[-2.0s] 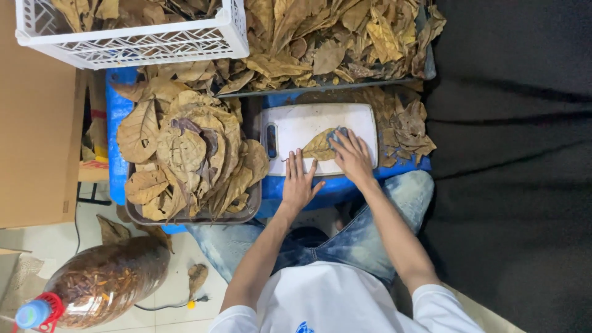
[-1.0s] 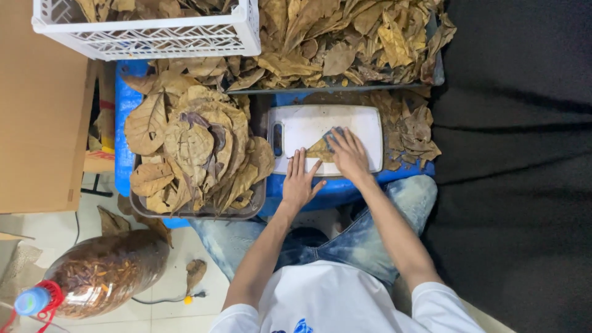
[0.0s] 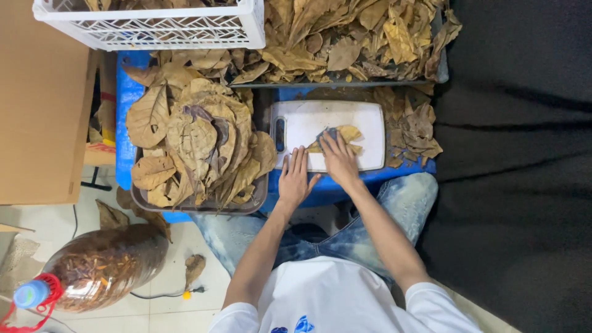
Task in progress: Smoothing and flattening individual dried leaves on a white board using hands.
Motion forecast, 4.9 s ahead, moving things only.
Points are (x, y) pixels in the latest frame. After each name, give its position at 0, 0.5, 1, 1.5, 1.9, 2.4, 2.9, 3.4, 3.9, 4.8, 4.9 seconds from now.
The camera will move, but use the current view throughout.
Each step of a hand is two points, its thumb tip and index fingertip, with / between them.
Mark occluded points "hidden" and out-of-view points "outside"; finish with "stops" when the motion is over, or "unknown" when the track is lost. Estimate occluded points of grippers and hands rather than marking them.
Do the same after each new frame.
yellow-tan veined leaf with notched tip: (340, 138) (336, 141) (324, 145) (337, 142) (342, 135) (340, 142) (345, 136) (332, 144) (333, 149) (190, 138) (194, 136)
blue-grey wiping cloth: (327, 137) (372, 126) (333, 136) (366, 122) (322, 135) (371, 125) (320, 137) (364, 127) (361, 138) (369, 140) (369, 140)
left hand: (322, 176)/(307, 152) (321, 173)/(309, 151) (323, 176)/(307, 153) (322, 173)/(309, 151) (322, 173)/(308, 151) (323, 173)/(312, 151) (322, 172)/(311, 151) (321, 167)/(325, 149) (318, 161)/(315, 161) (206, 158)/(197, 142) (213, 160)/(198, 142)
right hand: (328, 158)/(321, 140) (365, 142)/(366, 126) (332, 153)/(324, 139) (359, 140)/(358, 122) (324, 153)/(316, 137) (368, 137)/(367, 121) (324, 156)/(316, 138) (362, 143)/(362, 125) (354, 148)/(353, 134) (217, 155)/(217, 145) (216, 161)/(216, 148)

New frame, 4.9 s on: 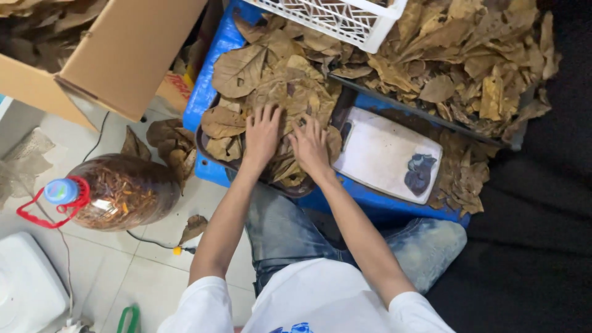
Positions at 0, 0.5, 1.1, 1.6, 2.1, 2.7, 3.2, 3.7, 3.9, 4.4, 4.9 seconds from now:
yellow-tan veined leaf with notched tip: (282, 105) (295, 117) (304, 112) stops
round grey-brown leaf: hidden hidden hidden (511, 81) (382, 162) (368, 165) (383, 158) (385, 151) stops
left hand: (283, 134)/(280, 112) (293, 129)/(283, 116) (430, 133)/(445, 106) (442, 115)/(439, 114) (372, 163)/(368, 163) (358, 168)/(352, 155) (371, 166)/(375, 149) (373, 169)/(378, 148) (374, 171)/(375, 149) (376, 176)/(383, 161) (378, 176)/(388, 159)
right hand: (290, 136)/(292, 125) (298, 145)/(303, 130) (475, 87)/(488, 69) (489, 117)/(492, 103) (403, 183)/(405, 173) (394, 167)/(391, 163) (397, 167)/(405, 158) (388, 169)/(388, 165) (384, 166)/(386, 163) (386, 169)/(390, 173) (380, 175)/(379, 180)

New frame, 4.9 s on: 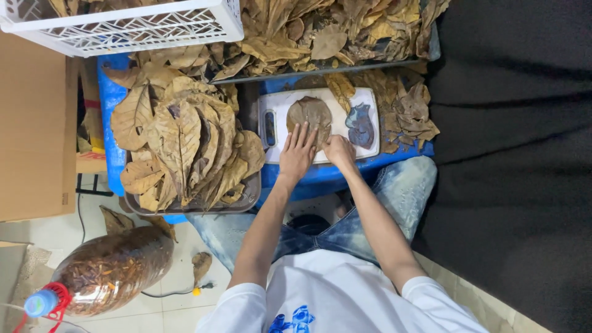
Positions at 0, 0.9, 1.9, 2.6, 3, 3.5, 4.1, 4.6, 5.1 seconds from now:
blue-grey wiping cloth: (360, 125) (368, 134) (314, 117) (315, 104) (313, 132) (301, 115) (312, 139) (306, 106) (310, 137)
left hand: (315, 147)/(316, 127) (316, 153)/(315, 132) (313, 155)/(307, 130) (313, 161)/(303, 130) (312, 162)/(302, 128) (312, 161)/(297, 123) (311, 162)/(296, 129) stops
right hand: (324, 143)/(326, 148) (359, 144)/(364, 131) (309, 132)/(306, 115) (314, 116)/(314, 96) (310, 148)/(306, 132) (300, 132)/(291, 118) (309, 152)/(304, 137) (302, 120)/(300, 101) (308, 155)/(302, 141)

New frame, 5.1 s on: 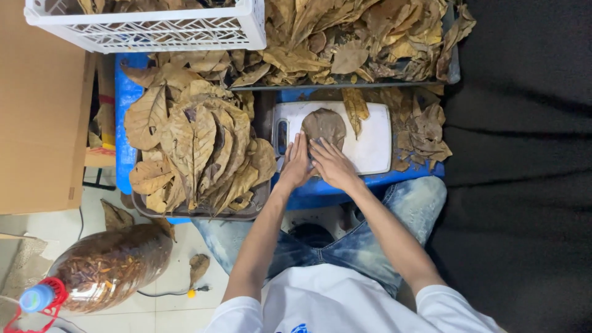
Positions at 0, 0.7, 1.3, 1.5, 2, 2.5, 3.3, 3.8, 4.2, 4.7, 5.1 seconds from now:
blue-grey wiping cloth: (318, 145) (305, 122) (322, 153) (318, 138) (317, 127) (331, 138) (323, 149) (315, 110) (329, 148) (324, 119) (326, 136)
left hand: (319, 170)/(303, 136) (320, 170)/(301, 133) (319, 167)/(308, 136) (318, 167)/(306, 133) (318, 163)/(304, 129) (319, 166)/(316, 139) (320, 170)/(310, 136) stops
right hand: (314, 163)/(309, 148) (305, 142)/(296, 120) (324, 166)/(315, 155) (315, 151)/(307, 138) (314, 149)/(308, 127) (325, 148)/(325, 130) (319, 162)/(315, 146) (307, 124)/(309, 105) (318, 161)/(320, 142) (318, 128)/(319, 111) (319, 149)/(316, 133)

